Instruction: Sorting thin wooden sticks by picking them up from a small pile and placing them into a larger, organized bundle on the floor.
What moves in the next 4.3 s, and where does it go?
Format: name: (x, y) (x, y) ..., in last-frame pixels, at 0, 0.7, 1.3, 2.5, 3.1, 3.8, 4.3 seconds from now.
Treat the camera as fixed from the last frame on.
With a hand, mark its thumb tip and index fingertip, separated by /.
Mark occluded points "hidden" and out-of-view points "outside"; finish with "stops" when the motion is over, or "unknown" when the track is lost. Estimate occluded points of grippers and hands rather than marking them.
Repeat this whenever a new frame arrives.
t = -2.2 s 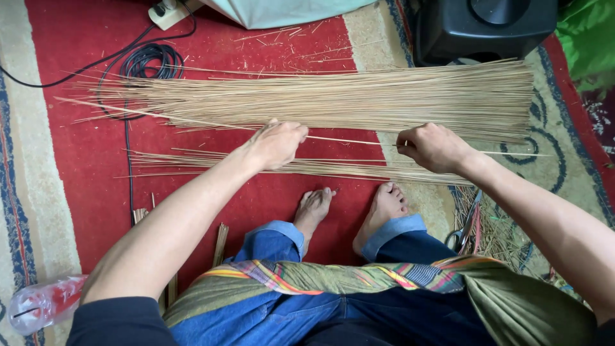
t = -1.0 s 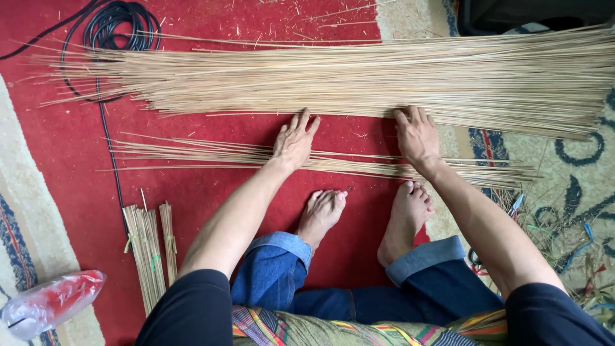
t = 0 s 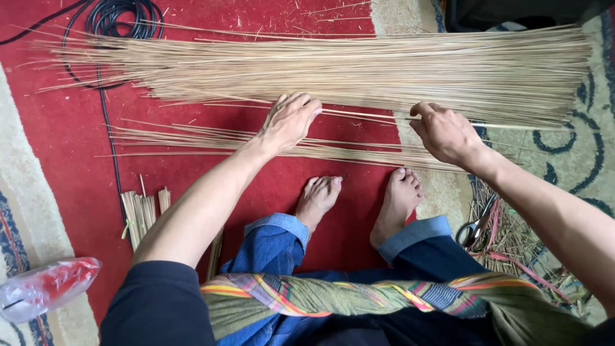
long thin wooden stick: (396, 118) (480, 193) (512, 229) (507, 228) (509, 225) (499, 210) (460, 192)
very thin wooden stick: (360, 118) (397, 164) stops
left hand: (319, 112)/(319, 111) (302, 178)/(310, 166) (306, 208)/(306, 215) (309, 189)/(313, 195) (322, 184)/(324, 194) (329, 186)/(331, 194) (328, 169)/(321, 171)
right hand: (415, 125)/(415, 118) (401, 187)/(412, 189) (420, 223)/(414, 224) (416, 210)/(412, 213) (408, 202)/(404, 211) (398, 196)/(404, 204) (404, 185)/(418, 196)

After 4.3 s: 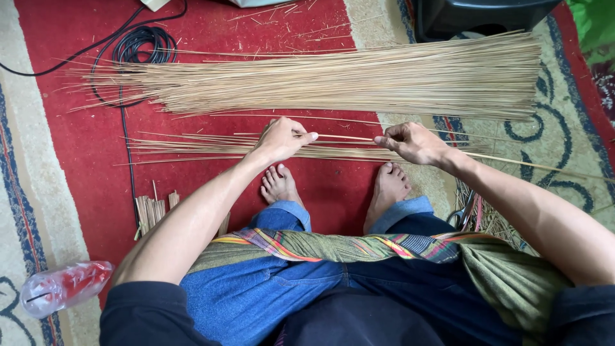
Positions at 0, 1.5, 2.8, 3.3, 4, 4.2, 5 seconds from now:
long thin wooden stick: (427, 147) (429, 143) (421, 156) (414, 144) (376, 141) (364, 137) (342, 132)
left hand: (314, 137)/(308, 141) (315, 131)/(300, 134) (319, 144)/(318, 151) (322, 142)/(321, 147) (328, 145)/(333, 147) (320, 140)/(327, 144) (319, 136)/(321, 142)
right hand: (379, 145)/(392, 155) (377, 134)/(390, 146) (374, 153)/(380, 162) (376, 144)/(382, 153) (371, 143)/(380, 148) (378, 141)/(383, 145) (383, 135)/(391, 138)

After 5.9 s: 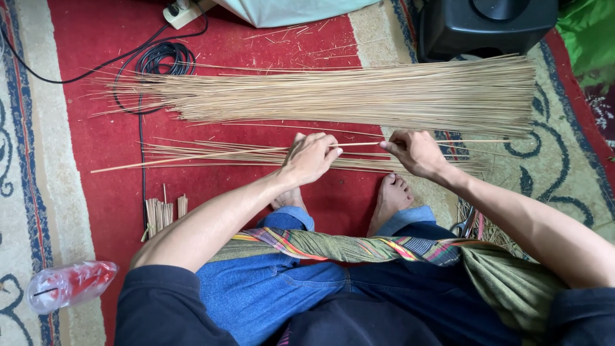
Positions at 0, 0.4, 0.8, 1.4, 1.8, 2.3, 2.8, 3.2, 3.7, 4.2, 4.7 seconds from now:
long thin wooden stick: (306, 148) (288, 147) (290, 147) (302, 147) (383, 146) (426, 147) (445, 152) (443, 149) (372, 156) (356, 145) (317, 142)
left hand: (335, 151)/(335, 152) (328, 144)/(329, 151) (326, 145)/(326, 149) (339, 155)/(341, 159) (311, 140)/(313, 144) (299, 136)/(300, 139) (299, 139)/(292, 140) (299, 140)/(292, 141) (324, 153)/(325, 156) (297, 151)/(297, 147) (310, 135)/(309, 135)
right hand: (382, 147)/(390, 150) (384, 145)/(394, 150) (387, 146)/(390, 151) (370, 161)/(369, 164) (399, 152)/(401, 154) (400, 143)/(400, 149) (403, 145)/(402, 151) (407, 146)/(406, 152) (385, 158)/(386, 161) (419, 153)/(418, 154) (399, 153)/(398, 150)

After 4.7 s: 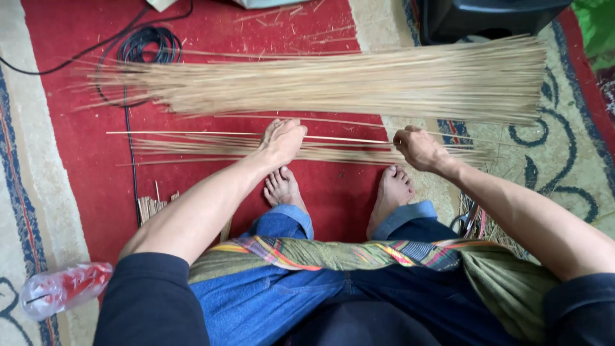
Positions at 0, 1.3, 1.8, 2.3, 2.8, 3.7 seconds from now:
very thin wooden stick: (375, 125) (359, 119) (355, 118) (408, 147) (502, 201) (477, 193)
left hand: (304, 131)/(304, 130) (293, 139)/(299, 123) (294, 127)/(296, 126) (300, 115)/(298, 114) (271, 130)/(274, 123) (234, 128)/(243, 128)
right hand: (399, 146)/(397, 143) (395, 138)/(396, 128) (400, 127)/(402, 126) (392, 118)/(398, 131) (425, 127)/(433, 135) (427, 131)/(441, 151)

